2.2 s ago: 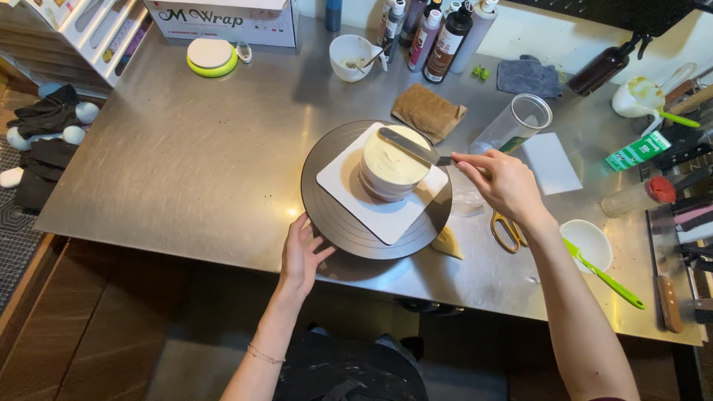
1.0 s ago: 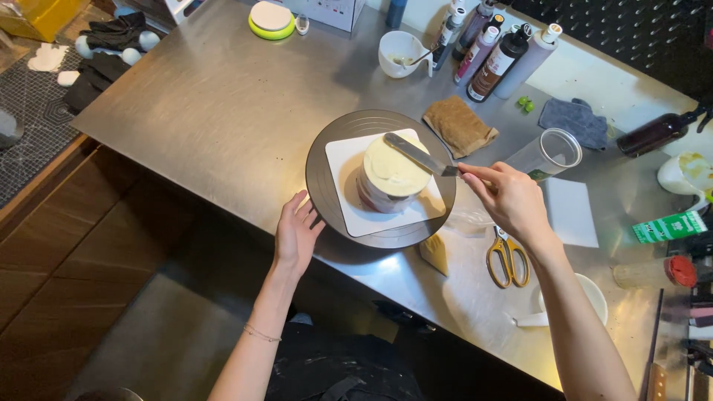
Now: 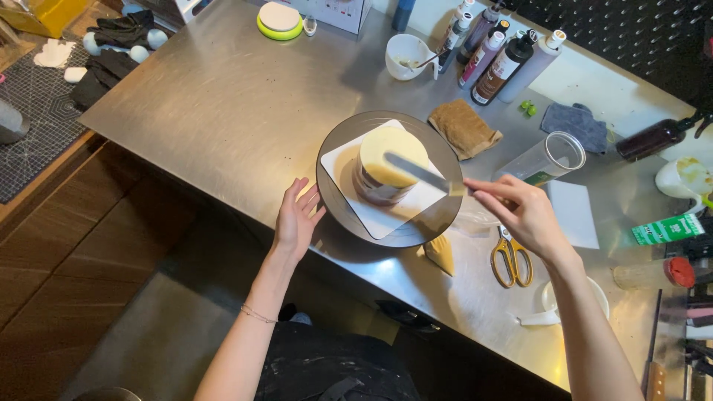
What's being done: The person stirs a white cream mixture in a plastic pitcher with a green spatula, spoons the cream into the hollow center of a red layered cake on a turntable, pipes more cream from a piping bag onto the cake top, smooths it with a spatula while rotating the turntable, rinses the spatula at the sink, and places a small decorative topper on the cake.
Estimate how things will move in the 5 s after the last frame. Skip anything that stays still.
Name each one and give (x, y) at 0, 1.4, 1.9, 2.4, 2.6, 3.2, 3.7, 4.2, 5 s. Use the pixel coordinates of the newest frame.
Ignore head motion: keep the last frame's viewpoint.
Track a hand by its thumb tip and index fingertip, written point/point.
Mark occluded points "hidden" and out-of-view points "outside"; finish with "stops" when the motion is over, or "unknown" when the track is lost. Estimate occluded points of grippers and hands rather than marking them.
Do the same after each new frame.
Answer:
metal offset spatula: (443, 185) (472, 236) (446, 261) (448, 232) (421, 246) (440, 232) (441, 214) (388, 255) (501, 314)
round gray cake turntable: (390, 179) (402, 195) (402, 203) (400, 201) (396, 205) (404, 199) (403, 202) (397, 196) (397, 195)
left hand: (294, 183)/(308, 180) (345, 250)/(352, 237) (349, 260)/(359, 248) (348, 263)/(359, 256) (336, 256)/(348, 243) (334, 246)/(345, 234) (352, 264)/(364, 255) (339, 261)/(352, 250) (358, 160)/(356, 157)
right hand: (479, 197)/(467, 181) (492, 262)/(495, 244) (468, 287)/(466, 265) (461, 260)/(467, 242) (438, 272)/(441, 253) (455, 261)/(462, 243) (457, 238)/(463, 221) (410, 284)/(411, 258) (503, 358)/(499, 336)

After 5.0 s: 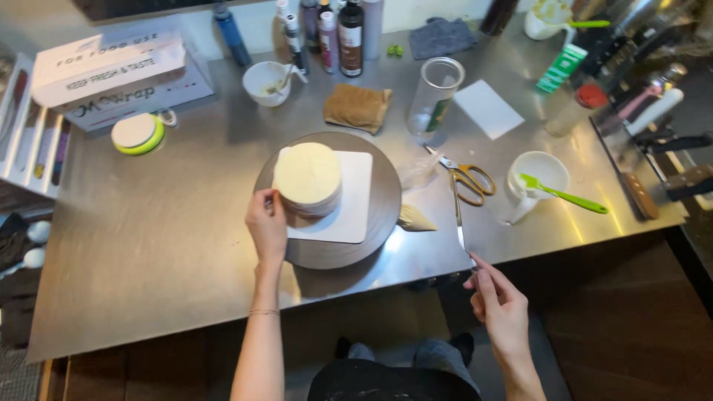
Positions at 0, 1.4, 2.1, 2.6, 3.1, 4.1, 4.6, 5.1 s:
metal offset spatula: (461, 239) outside outside (690, 189) (624, 194) stops
left hand: (277, 194)/(275, 192) outside (685, 173)/(673, 166) outside outside outside outside outside
right hand: (483, 272)/(472, 257) outside outside (651, 191)/(639, 190) (637, 202)/(627, 200) (690, 187)/(675, 185) (691, 188)/(680, 186) outside

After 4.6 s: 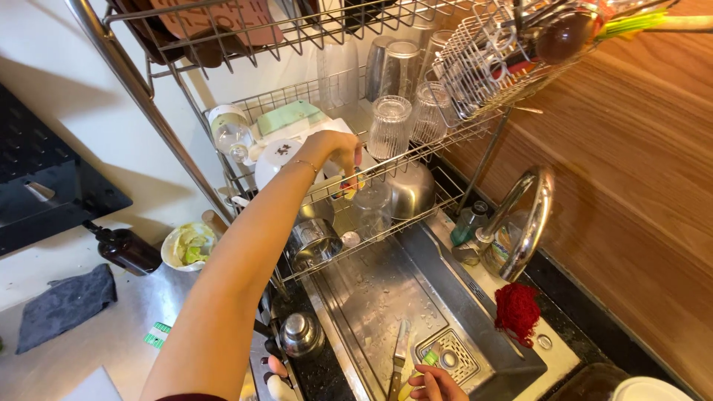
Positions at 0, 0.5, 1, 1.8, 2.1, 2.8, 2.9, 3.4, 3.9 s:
colorful UNO card: (351, 180) (468, 163) hidden hidden hidden hidden hidden hidden hidden
left hand: (354, 190)/(354, 162) (420, 150)/(416, 143) unknown
right hand: (428, 375)/(420, 369) outside/(480, 398) outside unknown

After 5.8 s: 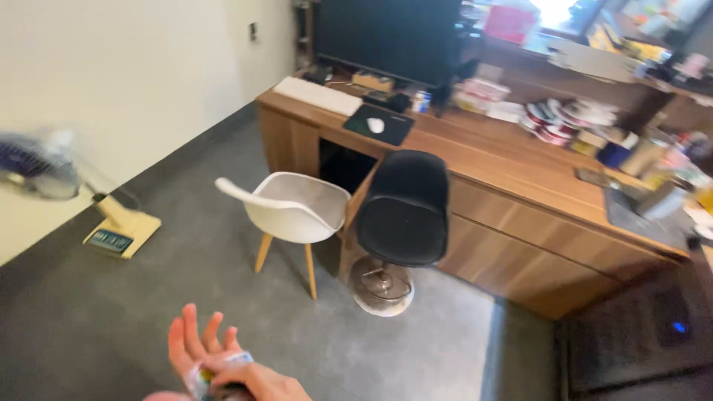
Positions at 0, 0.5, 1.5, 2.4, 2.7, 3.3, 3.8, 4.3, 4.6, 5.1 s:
round gray cake turntable: hidden hidden (547, 102) (614, 99) (616, 99) (604, 101) (601, 100) stops
colorful UNO card: hidden outside (580, 117) (554, 41) (541, 84) (549, 98) (549, 91) (547, 79) (551, 72) (559, 61)
left hand: (200, 377)/(204, 331) outside (513, 163)/(528, 161) (576, 151)/(579, 159) (584, 151)/(584, 157) (575, 153)/(576, 156) stops

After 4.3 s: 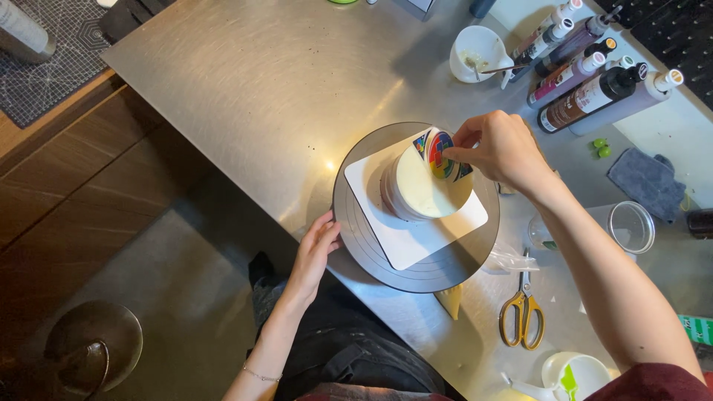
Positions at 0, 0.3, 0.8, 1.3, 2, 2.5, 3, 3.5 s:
colorful UNO card: (442, 155) (454, 153) (471, 147) (490, 146) (543, 183) (431, 205) (421, 200) (440, 194)
left hand: (335, 225)/(336, 212) (336, 226)/(337, 212) (336, 226)/(336, 213) (326, 231)/(327, 216) (334, 250)/(343, 245) (340, 266)/(347, 251) (344, 268)/(354, 258) (340, 270)/(351, 260)
right hand: (451, 155)/(457, 146) (462, 152)/(469, 143) (482, 148)/(489, 139) (500, 145)/(509, 136) (568, 185)/(567, 176) (449, 195)/(450, 191) (432, 195)/(439, 188) (452, 188)/(462, 184)

